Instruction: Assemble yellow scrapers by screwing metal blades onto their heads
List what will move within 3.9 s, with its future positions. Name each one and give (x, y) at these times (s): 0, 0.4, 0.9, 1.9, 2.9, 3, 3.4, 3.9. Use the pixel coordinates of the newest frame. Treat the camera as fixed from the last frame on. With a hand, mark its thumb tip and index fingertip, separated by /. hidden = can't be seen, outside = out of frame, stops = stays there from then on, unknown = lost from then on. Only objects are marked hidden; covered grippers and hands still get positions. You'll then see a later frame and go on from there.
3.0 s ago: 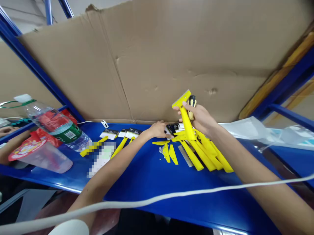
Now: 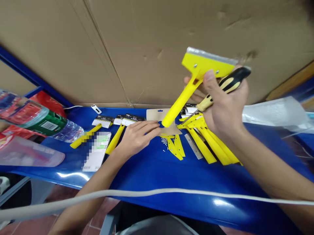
yellow scraper with fitted blade: (189, 89) (179, 103) (166, 134) (133, 162) (138, 176) (137, 176) (140, 170) (135, 170)
black and yellow screwdriver: (222, 89) (203, 102) (190, 110) (181, 123) (175, 130) (169, 127) (170, 137) (171, 132)
black and white packaging card: (161, 121) (170, 138) (166, 128) (156, 132) (139, 142) (138, 143) (132, 150) (143, 142)
left hand: (153, 132)/(162, 132) (154, 132)/(163, 125) (162, 148)/(166, 128) (145, 128)/(148, 115) (140, 158)/(151, 158) (140, 160)/(149, 158) (138, 162)/(143, 151) (139, 161)/(148, 154)
right hand: (205, 72)/(214, 70) (187, 83)/(189, 84) (173, 102)/(174, 101) (156, 123)/(160, 122) (152, 145)/(150, 129) (150, 141)/(149, 130) (151, 149)/(154, 144) (144, 149)/(141, 129)

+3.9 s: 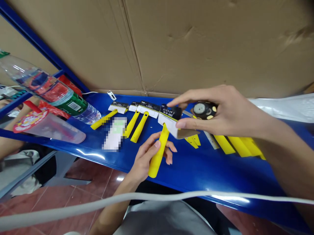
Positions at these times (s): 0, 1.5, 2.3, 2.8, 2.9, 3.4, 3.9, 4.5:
yellow scraper with fitted blade: (160, 147) (157, 124) (152, 128) stops
black and yellow screwdriver: (204, 110) (169, 93) (219, 117) (223, 123) (227, 120) (206, 137) (188, 153) (192, 129)
black and white packaging card: (173, 119) (159, 104) (156, 111) stops
yellow scraper handle: (224, 144) (224, 144) (224, 144) (213, 122) (214, 118) (191, 123) (184, 151) (177, 156)
left hand: (161, 141)/(167, 137) (153, 151)/(155, 136) (174, 141)/(182, 140) (134, 145)/(138, 142) (118, 148)/(119, 145) (109, 153)/(112, 148) (107, 155)/(113, 148) (102, 158)/(110, 147)
right hand: (174, 125)/(168, 109) (162, 103)/(165, 101) (209, 125)/(213, 117) (214, 125)/(214, 121) (214, 122)/(212, 117) (188, 135)/(197, 123) (180, 152)/(174, 135) (189, 135)/(178, 128)

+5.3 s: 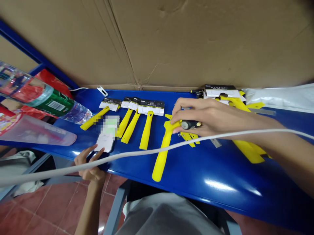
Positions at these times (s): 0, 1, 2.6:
black and yellow screwdriver: hidden (163, 128) (182, 114)
left hand: (93, 166)/(104, 149) (106, 149)/(112, 137) (103, 156)/(100, 147)

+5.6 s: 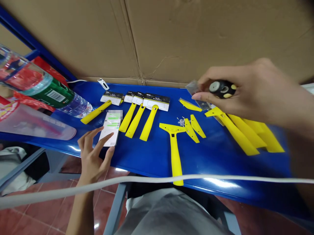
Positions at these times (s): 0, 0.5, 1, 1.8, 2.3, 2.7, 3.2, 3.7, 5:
black and yellow screwdriver: (222, 89) (223, 97) (223, 97) (176, 120) (174, 123) (176, 122) (225, 91) (218, 92) (195, 99)
yellow scraper handle: (175, 152) (175, 152) (175, 152) (175, 152) (175, 152) (179, 159) (198, 137) (197, 139) (158, 158)
metal blade strip: (199, 96) (201, 102) (196, 96) (168, 126) (170, 128) (170, 128) (197, 105) (195, 104) (165, 128)
left hand: (113, 145)/(115, 133) (115, 144)/(117, 131) (114, 145)/(113, 132) (118, 142)/(118, 128) (109, 143)/(107, 132) (109, 139)/(104, 125) (101, 144)/(100, 134) (105, 154)/(107, 147) (162, 126)/(160, 128)
right hand: (197, 96)/(200, 94) (200, 101)/(198, 99) (200, 102)/(190, 97) (169, 125)/(172, 126) (170, 131)/(172, 126) (171, 133)/(174, 128) (194, 117)/(201, 107) (194, 113)/(196, 104) (185, 112)/(185, 105)

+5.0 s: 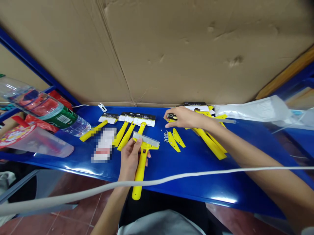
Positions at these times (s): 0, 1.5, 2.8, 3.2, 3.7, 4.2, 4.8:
black and yellow screwdriver: (172, 117) (171, 115) (174, 112) (165, 123) (164, 121) stops
yellow scraper handle: (141, 165) (141, 168) (141, 166) (142, 160) (145, 157) stops
metal blade strip: (147, 140) (148, 142) (150, 141) (149, 134) (149, 131) (149, 128) hidden
yellow clamp plate: (172, 122) (166, 119) (158, 122) (154, 134) (155, 135) stops
left hand: (144, 138)/(145, 140) (146, 139)/(147, 143) (147, 138)/(149, 142) (150, 132)/(153, 134) (154, 135)/(156, 136) stops
right hand: (165, 127)/(165, 122) (164, 120)/(166, 119) (156, 122)/(160, 122) (152, 134)/(157, 134) (153, 133)/(158, 130) (151, 134)/(157, 130) (149, 133)/(155, 132)

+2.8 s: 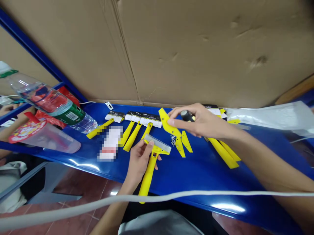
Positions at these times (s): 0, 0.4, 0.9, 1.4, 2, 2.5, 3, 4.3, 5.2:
black and yellow screwdriver: (187, 116) (176, 126) (174, 124) (173, 124) (173, 125) (175, 124) (174, 125) (182, 119) (203, 98)
yellow scraper handle: (149, 170) (151, 163) (153, 161) (154, 162) (153, 162) (154, 160) (154, 162) (158, 130) (161, 141)
metal blade strip: (158, 144) (157, 137) (157, 133) (158, 130) hidden hidden hidden (163, 104) (168, 115)
yellow clamp plate: (168, 124) (163, 136) (164, 137) (163, 137) (163, 139) (164, 137) (164, 139) (162, 109) (167, 120)
left hand: (156, 140)/(156, 144) (159, 135)/(161, 136) (163, 138)/(165, 138) (164, 139)/(164, 139) (162, 140)/(164, 139) (163, 137)/(166, 135) (165, 139)/(166, 139) (163, 110)/(164, 112) (168, 120)/(168, 123)
right hand: (167, 125)/(171, 126) (162, 137)/(166, 137) (162, 136)/(167, 133) (160, 137)/(166, 132) (158, 135)/(164, 134) (161, 136)/(165, 134) (162, 136)/(163, 134) (179, 124)/(176, 123) (182, 99)/(185, 103)

